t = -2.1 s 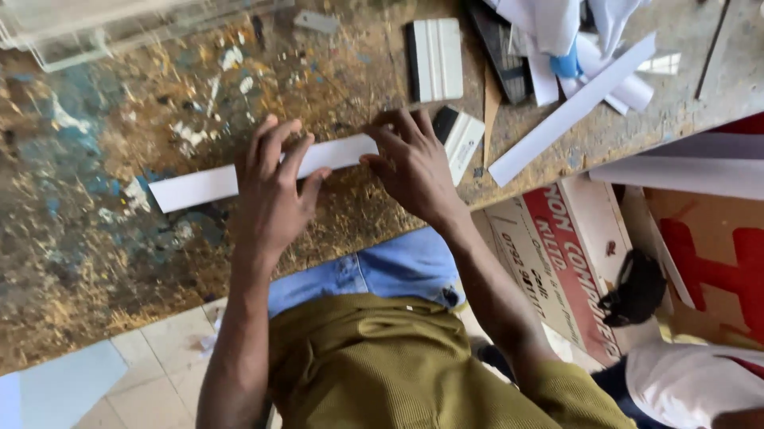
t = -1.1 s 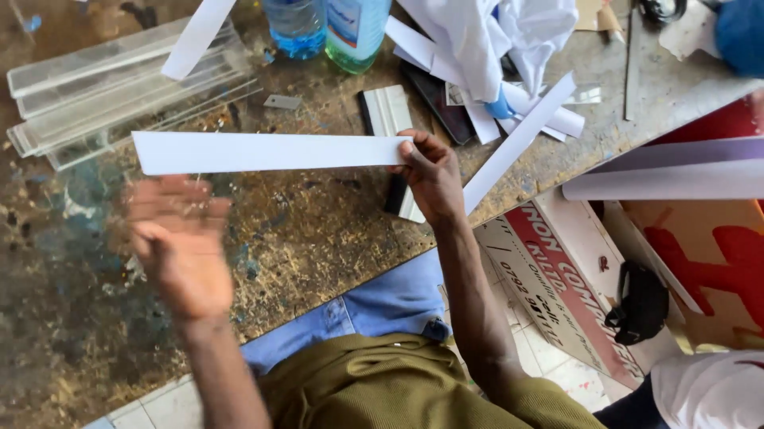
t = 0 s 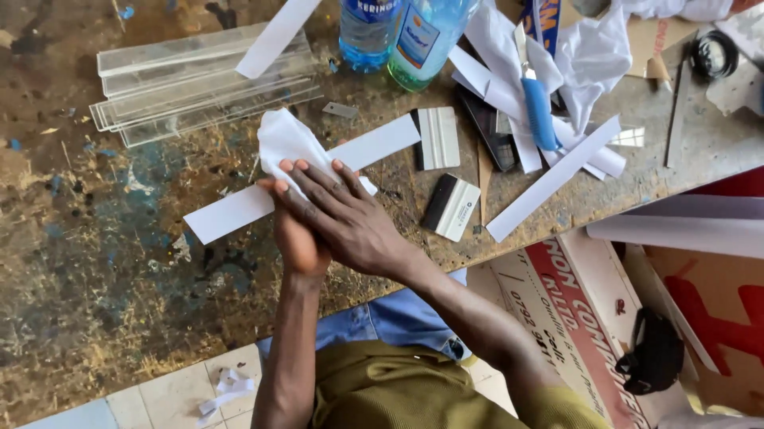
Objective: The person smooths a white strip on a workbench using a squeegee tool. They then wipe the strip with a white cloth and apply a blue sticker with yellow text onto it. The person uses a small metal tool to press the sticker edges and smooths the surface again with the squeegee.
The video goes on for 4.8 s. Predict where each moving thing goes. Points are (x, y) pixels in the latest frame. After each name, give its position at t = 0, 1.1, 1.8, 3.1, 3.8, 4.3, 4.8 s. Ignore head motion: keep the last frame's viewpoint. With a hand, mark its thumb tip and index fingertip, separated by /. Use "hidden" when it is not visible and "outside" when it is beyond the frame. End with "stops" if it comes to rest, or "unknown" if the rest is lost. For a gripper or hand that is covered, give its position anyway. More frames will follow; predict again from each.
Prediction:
long sign strip, white back and blue MFG-A face: (304, 178) (348, 185) (371, 127) (225, 178) (156, 179) (235, 169) (185, 168)
small white wiping cloth: (292, 149) (400, 158) (388, 130) (263, 165) (378, 170) (321, 243) (397, 192)
left hand: (275, 176)/(305, 139) (320, 223)/(306, 147) (310, 202)/(320, 226) (138, 151)/(176, 117) (38, 171)/(65, 122) (134, 134)/(201, 110) (69, 147)/(124, 107)
right hand: (318, 213)/(277, 185) (414, 141)/(417, 122) (397, 97)/(398, 89) (292, 200)/(255, 169) (408, 157)/(386, 146) (316, 203)/(317, 210) (432, 168)/(397, 178)

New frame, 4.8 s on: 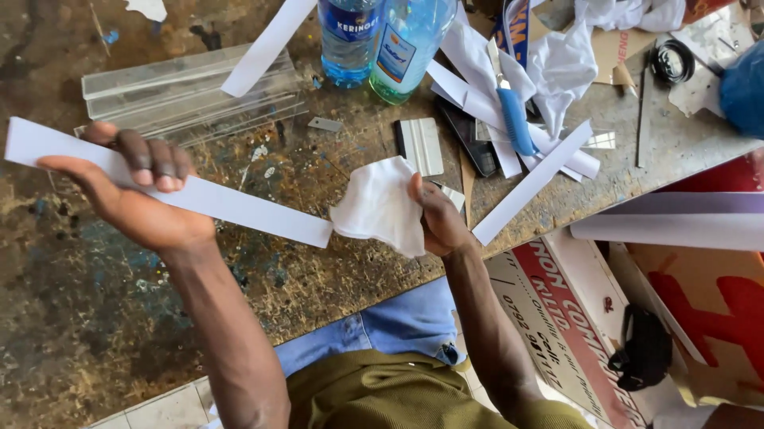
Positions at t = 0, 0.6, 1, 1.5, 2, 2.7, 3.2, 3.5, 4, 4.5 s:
long sign strip, white back and blue MFG-A face: (173, 191) (239, 187) (271, 141) (329, 145) (345, 206) (338, 196) (280, 202) (295, 181) (305, 157) (280, 152)
small white wiping cloth: (382, 205) (327, 261) (356, 237) (326, 197) (348, 99) (343, 189) (390, 139) (340, 177) stops
left hand: (59, 175)/(113, 134) (86, 142)/(155, 87) (330, 191)/(311, 167) (355, 228)/(322, 186) (349, 264)/(348, 246) (331, 242)/(340, 258) (284, 248)/(298, 254) (299, 225)/(321, 232) (308, 203)/(309, 167) (320, 197)/(301, 173)
right hand: (414, 180)/(382, 192) (339, 257)/(337, 254) (337, 232)/(336, 240) (341, 263)/(317, 205) (350, 163)/(338, 108) (345, 176)/(337, 165) (395, 129)/(396, 116) (340, 188)/(358, 144) (331, 233)/(326, 202) (325, 240)/(317, 223)

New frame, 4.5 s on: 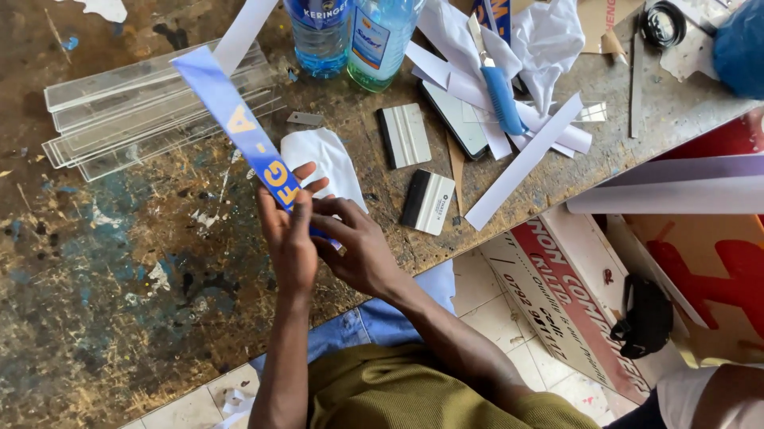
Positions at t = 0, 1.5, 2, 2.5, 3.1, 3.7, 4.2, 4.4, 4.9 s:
long sign strip, white back and blue MFG-A face: (257, 149) (237, 197) (273, 175) (278, 171) (295, 171) (322, 169) (333, 168) (328, 168) (324, 171)
blue-handled knife: (499, 93) (499, 93) (511, 105) (512, 98) (513, 91) stops
bunch of white backing paper strips: (485, 95) (485, 95) (509, 91) (486, 77) (497, 92) stops
left hand: (303, 193)/(281, 169) (259, 217)/(260, 201) (291, 196)/(295, 183) (295, 192)/(298, 179) (307, 189)/(313, 180) (341, 189)/(334, 176) (352, 188)/(344, 176) (347, 188)/(340, 177) (342, 189)/(334, 179)
right hand: (312, 237)/(303, 220) (362, 163)/(355, 149) (456, 102)/(460, 58) (494, 85)/(482, 52) (386, 184)/(380, 174) (471, 161)/(474, 148) (465, 173)/(467, 151) (483, 162)/(488, 138) (475, 148)/(466, 132)

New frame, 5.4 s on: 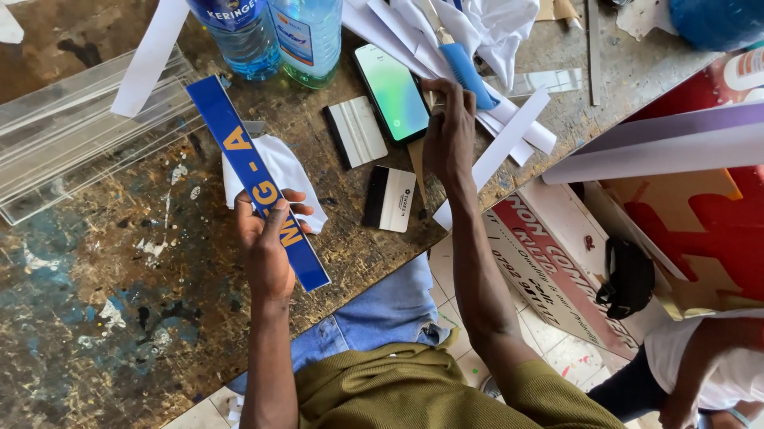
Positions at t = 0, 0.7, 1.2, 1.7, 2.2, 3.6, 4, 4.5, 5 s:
long sign strip, white back and blue MFG-A face: (259, 185) (258, 188) (255, 191) (259, 193) (264, 185) (237, 212) (241, 241) (248, 230) (276, 194)
black smartphone: (393, 93) (379, 107) stops
left hand: (282, 200)/(273, 189) (281, 200)/(273, 190) (279, 202)/(270, 192) (279, 204)/(272, 194) (285, 198)/(278, 188) (218, 200)/(225, 179) (79, 230)/(83, 200) (193, 210)/(125, 187) (105, 216)/(57, 196)
right hand: (442, 116)/(426, 91) (377, 158)/(419, 93) (375, 162)/(394, 125) (375, 156)/(416, 104) (383, 165)/(395, 137) (312, 255)/(305, 243) (325, 252)/(315, 245) (340, 252)/(330, 243) (352, 239)/(341, 226)

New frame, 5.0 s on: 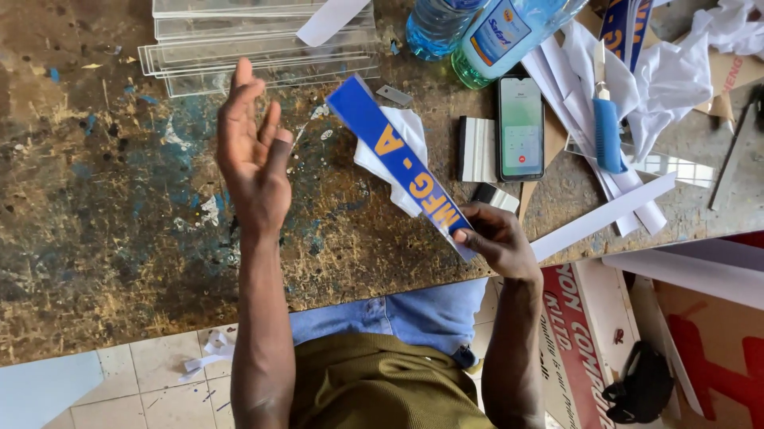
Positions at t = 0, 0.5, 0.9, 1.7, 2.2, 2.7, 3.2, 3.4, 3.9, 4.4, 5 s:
long sign strip, white back and blue MFG-A face: (403, 167) (404, 112) (380, 104) (368, 103) (311, 92) (339, 100) (316, 106) (337, 110) (335, 110) (352, 109) (342, 113)
left hand: (284, 125)/(261, 91) (390, 200)/(359, 138) (381, 219)/(380, 167) (400, 154)/(426, 136) (331, 118)/(370, 110) (354, 136)/(384, 127) (330, 134)/(358, 110) (348, 139)/(374, 110) (343, 135)/(377, 103) (356, 138)/(392, 107) (358, 145)/(379, 101)
right hand: (457, 237)/(447, 221) (420, 205)/(408, 187) (398, 188)/(388, 172) (398, 197)/(391, 174) (388, 243)/(380, 235) (439, 181)/(381, 186) (395, 254)/(374, 256) (408, 247)/(385, 228) (398, 286)/(364, 272) (393, 260)/(358, 227) (402, 227)/(379, 216)

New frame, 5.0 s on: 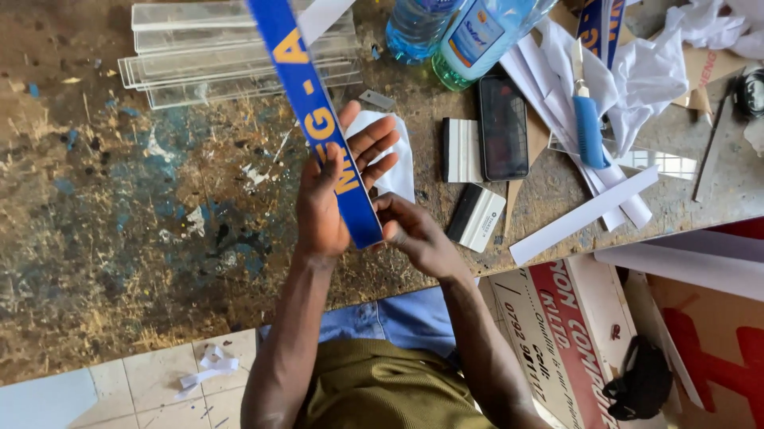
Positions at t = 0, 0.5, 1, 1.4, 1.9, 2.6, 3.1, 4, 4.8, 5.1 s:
long sign strip, white back and blue MFG-A face: (318, 119) (326, 151) (320, 170) (323, 197) (337, 204) (357, 197) (356, 205) (343, 158) (367, 185) (390, 221)
left hand: (333, 150)/(355, 106) (335, 174)/(354, 133) (397, 214)/(408, 192) (326, 191)/(337, 176) (282, 179)/(292, 165) (315, 202)/(308, 183) (301, 202)/(295, 184) (284, 151)/(253, 131) (373, 137)/(377, 102) (416, 183)/(424, 155)
right hand: (384, 229)/(362, 220) (405, 230)/(390, 250) (416, 224)/(401, 258) (429, 232)/(401, 256) (445, 228)/(421, 258) (466, 228)/(433, 255) (457, 229)/(430, 253) (430, 218)/(417, 205) (437, 222)/(414, 211) (460, 157)/(460, 134)

